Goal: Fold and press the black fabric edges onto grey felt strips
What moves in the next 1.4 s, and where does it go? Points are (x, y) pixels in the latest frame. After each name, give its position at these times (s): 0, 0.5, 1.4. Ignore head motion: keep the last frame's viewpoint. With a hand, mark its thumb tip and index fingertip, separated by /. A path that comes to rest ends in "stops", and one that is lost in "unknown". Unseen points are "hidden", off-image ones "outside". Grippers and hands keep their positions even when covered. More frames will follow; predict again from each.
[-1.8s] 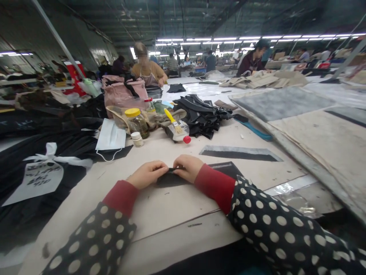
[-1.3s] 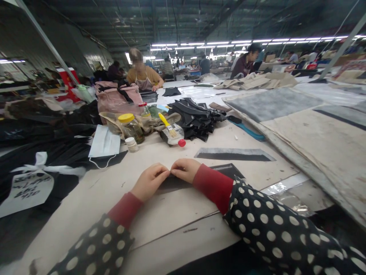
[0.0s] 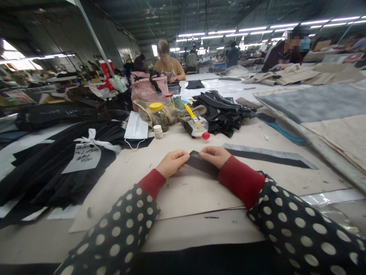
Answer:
black fabric strip with grey felt backing: (210, 167) (204, 158) (189, 173)
left hand: (191, 156)/(188, 161) (174, 146)/(174, 150) (146, 135)/(151, 137)
right hand: (200, 155)/(200, 158) (210, 155)/(209, 157) (217, 173)/(211, 168)

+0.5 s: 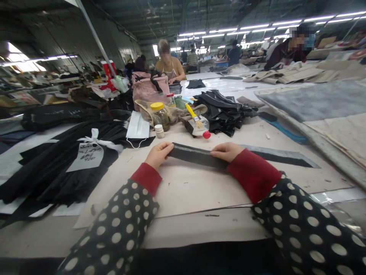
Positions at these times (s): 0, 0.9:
black fabric strip with grey felt backing: (205, 157) (190, 171)
left hand: (175, 145)/(175, 149) (147, 134)/(152, 137)
right hand: (210, 154)/(210, 156) (217, 172)/(212, 167)

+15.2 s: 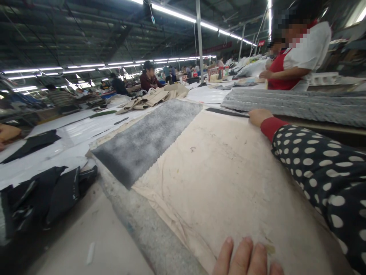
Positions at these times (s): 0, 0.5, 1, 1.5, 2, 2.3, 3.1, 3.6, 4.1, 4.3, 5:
black fabric strip with narrow grey edge: (228, 113) (230, 113) (212, 93) hidden hidden hidden hidden hidden hidden hidden hidden
right hand: (252, 118)/(251, 118) (255, 120)/(252, 120) (228, 85)/(226, 83) unknown

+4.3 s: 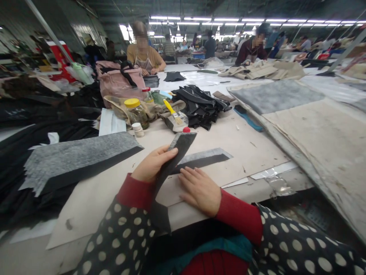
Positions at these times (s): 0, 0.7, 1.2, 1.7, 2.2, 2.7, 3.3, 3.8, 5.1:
black fabric strip with narrow grey edge: (163, 176) (204, 200) (210, 160) (199, 161) (197, 163) (195, 164) (194, 164) (191, 164) (191, 162)
left hand: (181, 152)/(180, 156) (222, 191)/(219, 195) (174, 169)/(176, 166) (164, 169)/(166, 163) (163, 171)/(165, 161) (163, 171)/(163, 156) (162, 172)/(161, 167) (163, 170)/(163, 169) (165, 169)/(163, 168)
right hand: (179, 197)/(178, 177) (237, 188)/(226, 174) (240, 150)/(245, 157) (223, 154)/(228, 156) (220, 157)/(226, 159) (219, 158)/(226, 159) (219, 158)/(224, 159) (219, 156)/(224, 157) (224, 154)/(222, 154)

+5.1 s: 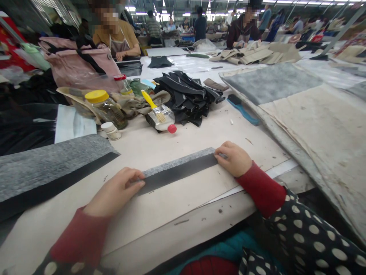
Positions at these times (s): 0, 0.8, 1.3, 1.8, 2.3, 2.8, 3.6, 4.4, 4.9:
black fabric strip with narrow grey edge: (178, 170) (181, 170) (182, 170) (174, 173) (177, 172) (167, 176) (166, 178) (156, 174) (157, 174)
left hand: (145, 182)/(144, 179) (145, 182)/(143, 177) (145, 183)/(146, 180) (141, 185)/(146, 181) (132, 182)/(134, 173) (146, 185)/(146, 175) (146, 185)/(146, 164) (143, 175)/(143, 178) (144, 175)/(144, 177)
right hand: (218, 156)/(215, 156) (235, 153)/(230, 150) (224, 155)/(220, 151) (204, 168)/(201, 162) (204, 167)/(203, 159) (165, 177)/(162, 165) (163, 182)/(160, 172) (162, 171)/(160, 170) (161, 171)/(162, 170)

